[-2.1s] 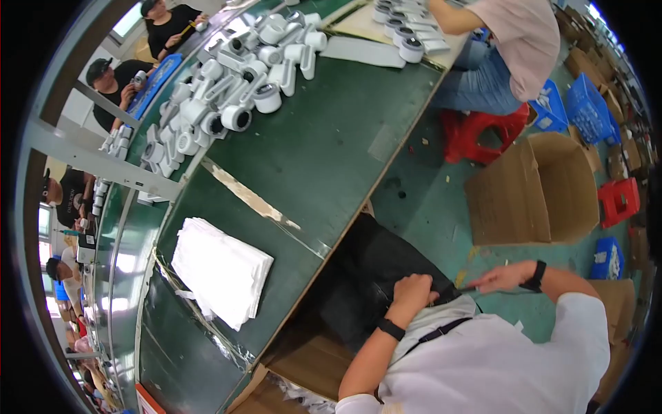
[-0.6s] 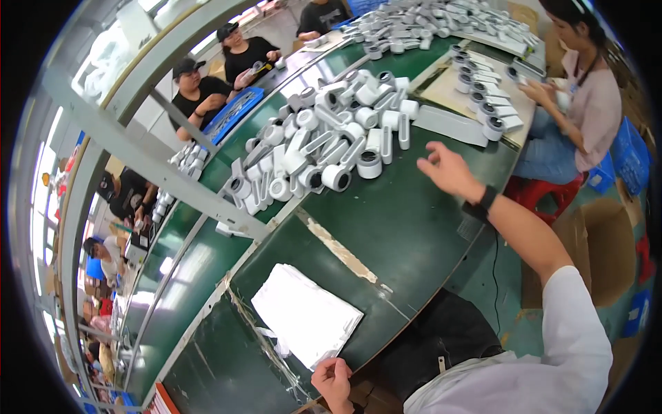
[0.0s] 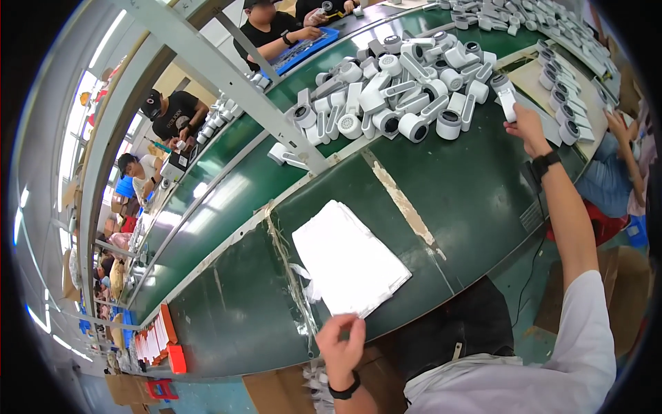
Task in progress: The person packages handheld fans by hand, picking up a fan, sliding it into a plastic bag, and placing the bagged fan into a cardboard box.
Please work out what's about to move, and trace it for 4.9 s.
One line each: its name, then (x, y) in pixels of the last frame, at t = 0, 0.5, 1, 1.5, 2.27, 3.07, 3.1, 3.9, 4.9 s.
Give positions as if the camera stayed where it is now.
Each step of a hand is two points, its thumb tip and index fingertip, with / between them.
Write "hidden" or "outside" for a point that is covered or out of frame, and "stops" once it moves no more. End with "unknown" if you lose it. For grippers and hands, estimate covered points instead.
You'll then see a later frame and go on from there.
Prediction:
white handheld fan: (506, 97) (505, 203) (426, 259) (391, 249) (424, 241) (403, 254) (403, 252) (414, 255) (403, 257)
clear plastic bag: hidden hidden (354, 285) (376, 297) (357, 303) (354, 311) (354, 311) (384, 305) (387, 309)
left hand: (354, 320)/(354, 317) (369, 289)/(365, 284) (360, 284)/(358, 279) (369, 284)/(370, 277) (326, 297)/(326, 288) (314, 321)/(313, 316) (316, 325)/(314, 320) (379, 299)/(378, 293) (386, 302)/(384, 300)
right hand: (512, 103)/(507, 111) (495, 251)/(490, 215) (420, 302)/(416, 277) (385, 286)/(389, 262) (415, 279)/(419, 258) (394, 300)/(396, 277) (397, 297)/(399, 273) (400, 301)/(407, 269) (397, 301)/(400, 271)

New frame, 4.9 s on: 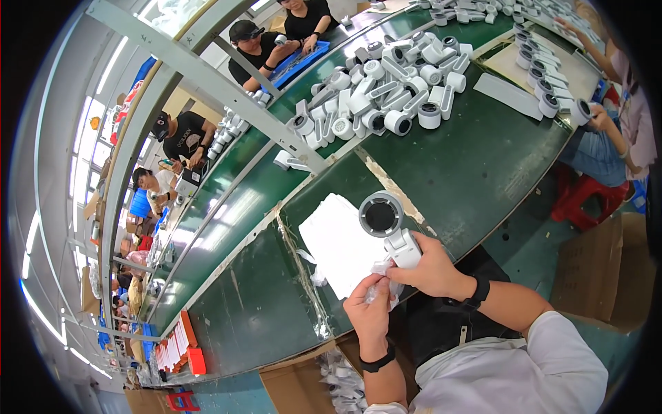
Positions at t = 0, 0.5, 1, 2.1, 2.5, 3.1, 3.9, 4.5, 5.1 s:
white handheld fan: (392, 232) (402, 224) (408, 218) (406, 288) (399, 268) (396, 257) (372, 267) (351, 278) (308, 304)
clear plastic bag: (384, 283) (386, 283) (382, 287) (370, 285) (381, 267) (397, 259) (374, 267) (353, 277) (308, 303)
left hand: (384, 278)/(382, 277) (368, 278)/(366, 273) (367, 280)/(367, 273) (375, 283)/(375, 276) (393, 277)/(391, 267) (421, 301)/(414, 287) (398, 287)/(394, 278) (364, 302)/(369, 282) (336, 317)/(331, 302)
right hand: (389, 271)/(392, 246) (397, 266)/(399, 248) (406, 259)/(406, 241) (430, 297)/(401, 268) (410, 285)/(399, 246) (407, 265)/(404, 240) (398, 264)/(392, 253) (396, 267)/(390, 252) (371, 285)/(362, 283)

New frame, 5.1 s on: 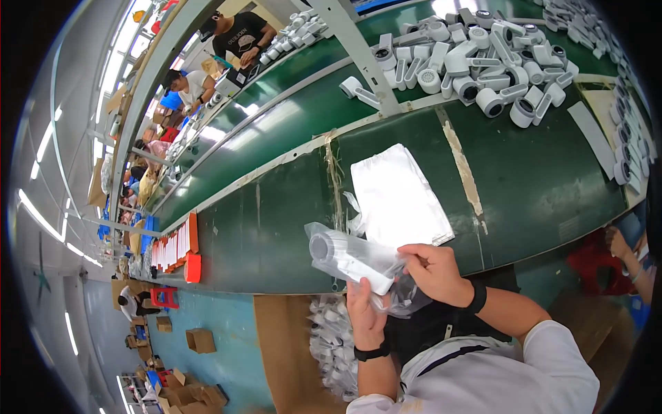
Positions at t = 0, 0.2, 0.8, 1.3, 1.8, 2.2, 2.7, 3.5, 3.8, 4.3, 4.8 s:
white handheld fan: (346, 261) (323, 256) (303, 241) stops
white handheld fan: (548, 101) (548, 101) (548, 101) (548, 101) (548, 101) (548, 102) (568, 112) (449, 235) (455, 230) (445, 240) (452, 246)
clear plastic bag: (348, 260) (324, 255) (303, 242) stops
clear plastic bag: (401, 296) (377, 287) (334, 307) (334, 307) (338, 289) (372, 270) (373, 273) (429, 289) (425, 279) (419, 276) (409, 274)
left hand: (363, 277)/(360, 256) (336, 273)/(331, 260) (316, 259)/(290, 258) (300, 275)/(282, 273) (331, 275)/(321, 262) (359, 266)/(349, 251) (363, 263)/(359, 252) (417, 264)/(412, 247) (396, 253)/(397, 251) (407, 265)/(402, 255) (387, 250)/(391, 249)
right hand: (409, 256)/(401, 251) (407, 263)/(397, 261) (448, 253)/(443, 248) (443, 260)/(439, 254) (539, 152)/(548, 138) (536, 103)/(544, 118) (573, 128)/(564, 127) (436, 266)/(439, 244) (442, 257)/(448, 243) (429, 268)/(437, 244) (438, 269)/(446, 247)

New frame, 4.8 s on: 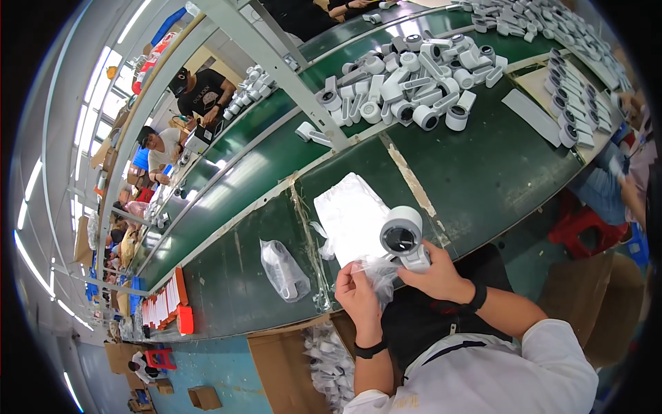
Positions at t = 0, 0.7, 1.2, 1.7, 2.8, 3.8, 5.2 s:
white handheld fan: (409, 245) (395, 277) (402, 240) (374, 261) (264, 278) stops
white handheld fan: (461, 111) (461, 111) (461, 111) (461, 111) (461, 111) (461, 117) (443, 254)
clear plastic bag: (376, 277) (350, 267) (404, 242) (375, 262) (262, 279) stops
left hand: (355, 264)/(358, 263) (368, 272)/(367, 268) (427, 295)/(428, 293) (391, 286)/(385, 263) (262, 309)/(257, 312) (336, 280)/(338, 280) (357, 244)/(353, 243)
right hand: (403, 270)/(406, 250) (409, 288)/(394, 256) (404, 255)/(409, 218) (408, 256)/(402, 249) (422, 244)/(421, 243) (477, 124)/(462, 107) (437, 273)/(436, 254)

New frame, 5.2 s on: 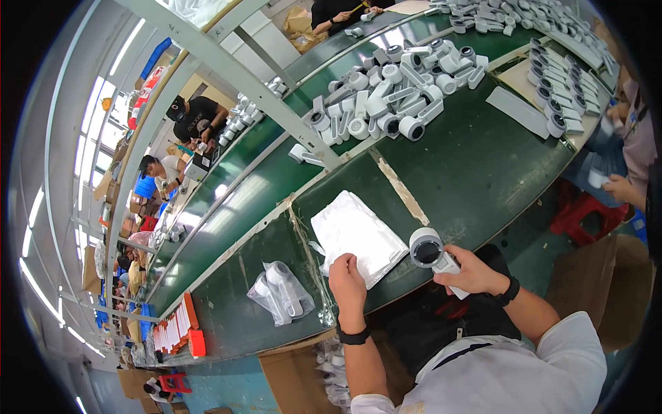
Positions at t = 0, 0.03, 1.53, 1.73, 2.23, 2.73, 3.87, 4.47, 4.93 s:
white handheld fan: (439, 261) (439, 261) (431, 248) (441, 284) (420, 262) (413, 262) (362, 272) (257, 320) (261, 300)
clear plastic bag: (357, 254) (357, 254) (398, 274) (397, 269) (388, 264) (401, 257) (364, 272) (255, 321) (260, 300)
left hand: (356, 258)/(353, 257) (355, 257)/(352, 256) (378, 268)/(379, 264) (383, 263)/(385, 260) (403, 271)/(397, 263) (433, 281)/(433, 276) (359, 288)/(370, 273) (258, 329)/(249, 331) (279, 297)/(263, 302)
right hand: (435, 279)/(434, 261) (435, 279)/(434, 261) (431, 271)/(435, 238) (454, 297)/(436, 248) (432, 276)/(423, 251) (424, 278)/(420, 243) (412, 286)/(407, 280) (426, 258)/(424, 254) (427, 259)/(426, 254)

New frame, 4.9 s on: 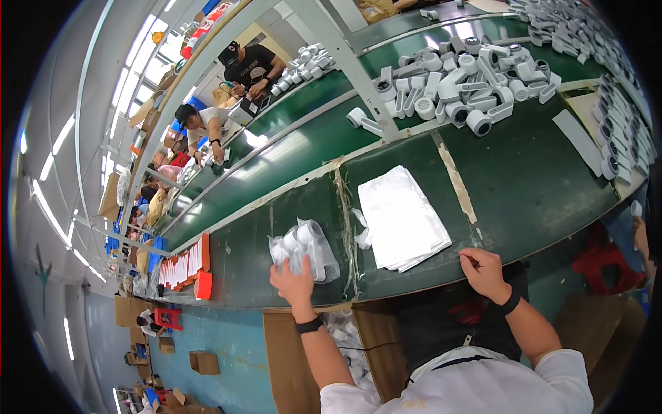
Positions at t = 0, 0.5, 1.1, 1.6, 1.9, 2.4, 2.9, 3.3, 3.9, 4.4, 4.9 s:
white handheld fan: (489, 118) (489, 118) (486, 127) (484, 213) (472, 230) (472, 229) (476, 234) (465, 238) (474, 240) (461, 284) (459, 242)
clear plastic bag: hidden hidden hidden hidden hidden (401, 231) (400, 237) (434, 258) (436, 252) (433, 251) (451, 238)
left hand: (303, 259)/(285, 261) (385, 265)/(380, 263) (382, 266)/(381, 267) (408, 251)/(402, 245) (400, 246)/(397, 244) (395, 241)/(388, 228) (398, 244)/(397, 239) (437, 255)/(436, 250) (412, 246)/(417, 250) (431, 253)/(432, 256) (463, 284)/(461, 282)
right hand: (463, 258)/(462, 253) (497, 182)/(499, 171) (505, 132)/(499, 120) (485, 233)/(487, 222) (472, 253)/(475, 239) (472, 252)/(475, 238) (473, 257)/(477, 240) (446, 272)/(456, 250) (461, 266)/(470, 246) (471, 302)/(456, 260) (461, 265)/(467, 233)

